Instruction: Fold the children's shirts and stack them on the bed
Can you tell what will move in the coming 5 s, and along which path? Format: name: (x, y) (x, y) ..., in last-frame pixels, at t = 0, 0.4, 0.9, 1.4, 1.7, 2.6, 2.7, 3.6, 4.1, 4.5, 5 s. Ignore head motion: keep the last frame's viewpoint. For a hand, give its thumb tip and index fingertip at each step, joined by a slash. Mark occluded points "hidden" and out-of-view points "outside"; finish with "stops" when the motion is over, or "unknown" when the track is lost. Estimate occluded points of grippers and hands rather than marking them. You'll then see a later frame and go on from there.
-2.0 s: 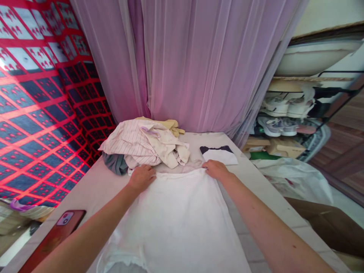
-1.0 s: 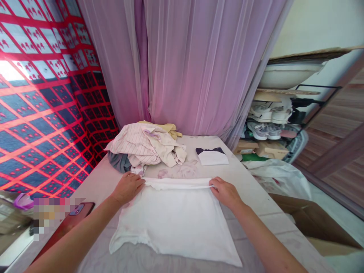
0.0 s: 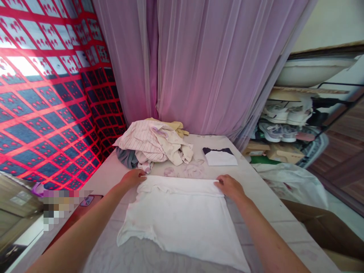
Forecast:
left hand: (144, 178)/(144, 177) (144, 171)/(144, 173) (150, 173)/(153, 171) (164, 191)/(168, 183) (165, 192)/(168, 182) (166, 193)/(168, 182) (166, 193)/(168, 182) (140, 202)/(143, 198) (141, 202)/(144, 198) (139, 203)/(144, 198) (139, 203)/(142, 203)
right hand: (216, 182)/(217, 182) (220, 180)/(219, 174) (212, 181)/(211, 171) (204, 192)/(204, 182) (208, 192)/(208, 182) (240, 198)/(235, 196) (240, 198)/(236, 196) (242, 200)/(239, 197) (237, 199)/(237, 197) stops

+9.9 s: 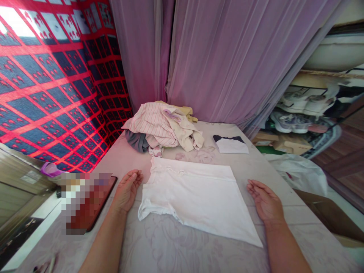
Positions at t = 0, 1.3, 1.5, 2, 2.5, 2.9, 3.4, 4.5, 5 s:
left hand: (136, 175)/(137, 172) (136, 174)/(137, 172) (137, 175)/(137, 172) (137, 175)/(136, 173) (137, 176)/(136, 174) (137, 176)/(136, 174) (137, 175)/(136, 173) (147, 179)/(146, 175) (146, 222)/(151, 212)
right hand: (253, 186)/(254, 183) (253, 187)/(253, 183) (253, 186)/(253, 183) (253, 187)/(253, 183) (253, 186)/(254, 183) (253, 186)/(253, 183) (252, 186)/(253, 182) (244, 209)/(237, 204) (249, 236)/(241, 229)

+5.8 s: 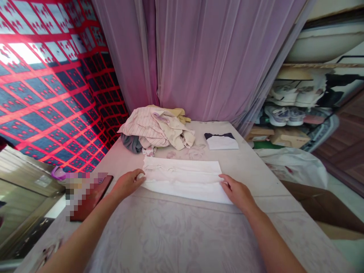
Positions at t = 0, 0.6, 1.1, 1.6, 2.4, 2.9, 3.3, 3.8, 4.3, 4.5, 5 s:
left hand: (144, 178)/(144, 177) (140, 183)/(141, 182) (142, 181)/(144, 179) (133, 178)/(136, 172) (134, 191)/(132, 189) (129, 186)/(131, 186) (133, 190)/(134, 191) (139, 187)/(143, 187) (168, 188)/(175, 183) (167, 188)/(174, 183) (173, 197)/(178, 183)
right hand: (223, 182)/(219, 177) (224, 182)/(226, 172) (224, 182)/(226, 173) (228, 184)/(224, 173) (207, 191)/(204, 182) unknown

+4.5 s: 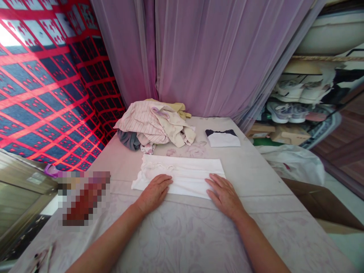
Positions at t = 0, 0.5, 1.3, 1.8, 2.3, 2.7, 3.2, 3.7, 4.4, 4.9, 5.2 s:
left hand: (167, 187)/(174, 183) (173, 197)/(178, 183) (173, 196)/(179, 183) (174, 188)/(176, 180) (177, 178)/(177, 170) (176, 168)/(176, 170) (179, 169)/(177, 161) unknown
right hand: (209, 190)/(205, 180) (217, 183)/(214, 177) (197, 192)/(194, 177) (213, 183)/(212, 170) (209, 175)/(205, 169) (216, 171)/(212, 171) (202, 167)/(198, 160) (206, 170)/(210, 162) (206, 169)/(209, 161) (204, 185)/(204, 173) (211, 198)/(207, 186)

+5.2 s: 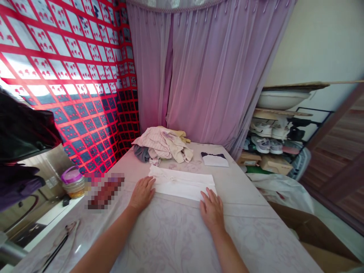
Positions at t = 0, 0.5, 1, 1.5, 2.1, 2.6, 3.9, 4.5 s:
left hand: (153, 189)/(156, 181) (152, 191)/(154, 190) stops

